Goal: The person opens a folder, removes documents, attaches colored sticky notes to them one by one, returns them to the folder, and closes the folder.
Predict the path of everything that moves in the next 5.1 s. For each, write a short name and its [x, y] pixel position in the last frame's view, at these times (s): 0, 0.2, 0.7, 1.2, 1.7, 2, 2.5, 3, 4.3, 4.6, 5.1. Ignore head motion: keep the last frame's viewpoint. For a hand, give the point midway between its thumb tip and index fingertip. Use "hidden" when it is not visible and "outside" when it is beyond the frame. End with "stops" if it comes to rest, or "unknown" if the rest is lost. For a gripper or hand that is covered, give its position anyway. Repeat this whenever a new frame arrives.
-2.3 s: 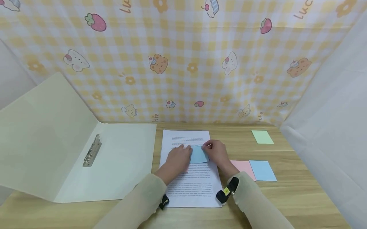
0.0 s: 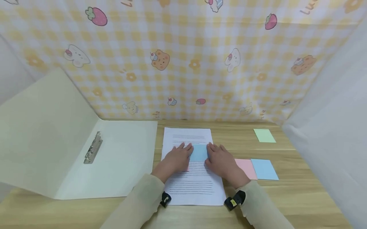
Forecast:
white printed paper sheet: [192, 167] [192, 167] [192, 167] [192, 167] [189, 166] [189, 164] [184, 162] [169, 153] [141, 156] stops
left hand: [190, 154] [190, 153] [194, 158] [207, 176] [208, 179] [202, 175] [192, 166] [164, 159] [129, 163] [138, 167] [134, 170]
right hand: [205, 153] [206, 153] [207, 165] [210, 167] [211, 165] [219, 159] [212, 172] stops

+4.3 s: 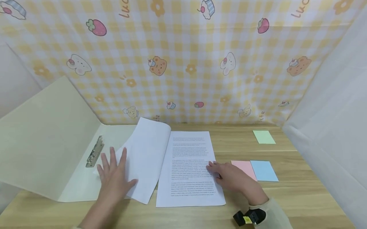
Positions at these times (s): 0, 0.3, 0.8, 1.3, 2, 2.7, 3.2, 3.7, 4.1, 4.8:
green sticky note pad: [264, 137] [264, 137] [264, 137] [264, 137] [264, 137] [262, 136] [262, 137] [263, 137] [264, 137] [255, 142]
left hand: [128, 166] [138, 170] [134, 172] [141, 163] [185, 175] [186, 181] unknown
right hand: [209, 173] [210, 173] [209, 173] [209, 174] [241, 143] [263, 143] [264, 143] [264, 143] [264, 142] [256, 140]

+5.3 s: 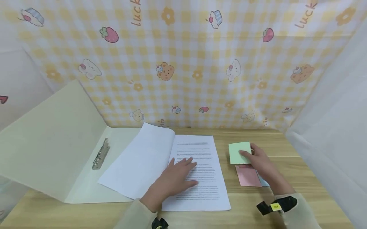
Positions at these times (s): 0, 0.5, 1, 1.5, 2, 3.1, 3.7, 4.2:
green sticky note pad: [240, 153] [219, 160] [215, 162] [216, 160] [217, 160] [213, 168] [214, 173] [225, 173]
single green sticky note: hidden hidden hidden hidden hidden [206, 154] [204, 156] [191, 140]
left hand: [196, 174] [217, 163] [214, 163] [215, 163] [213, 163] [202, 152] [198, 152] [185, 138]
right hand: [239, 149] [216, 156] [212, 155] [215, 151] [216, 150] [211, 168] [214, 175] [226, 178]

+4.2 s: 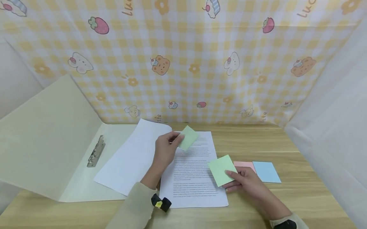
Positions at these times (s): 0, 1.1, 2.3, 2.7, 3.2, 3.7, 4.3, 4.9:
green sticky note pad: [223, 170] [288, 166] [285, 172] stops
single green sticky note: [188, 137] [191, 147] [191, 148] [193, 148] [199, 151] [199, 154] [194, 155] [191, 157]
left hand: [182, 135] [188, 147] [188, 148] [190, 149] [194, 153] [195, 157] [183, 150] [180, 152]
right hand: [224, 175] [292, 169] [291, 170] [247, 163] [202, 151] [199, 150] [199, 150] [197, 153]

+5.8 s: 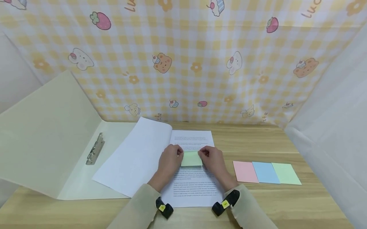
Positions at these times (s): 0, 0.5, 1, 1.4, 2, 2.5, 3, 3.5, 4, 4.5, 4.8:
left hand: [180, 154] [182, 158] [184, 159] [184, 159] [184, 160] [183, 159] [182, 159] [183, 160] [157, 149] [118, 159] [112, 160]
right hand: [197, 153] [197, 154] [198, 155] [192, 155] [185, 160] [190, 160] [197, 160] [198, 163] [203, 169] [205, 172] [205, 172]

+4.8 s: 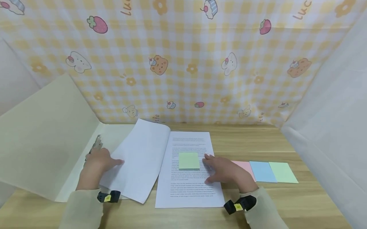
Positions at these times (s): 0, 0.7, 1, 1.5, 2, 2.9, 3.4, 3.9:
white printed paper sheet: [136, 160] [137, 160] [140, 162] [144, 161] [153, 159] [182, 166] [188, 163] [193, 166]
left hand: [110, 162] [109, 163] [110, 162] [117, 158] [133, 159] [176, 166] [197, 168] [185, 164]

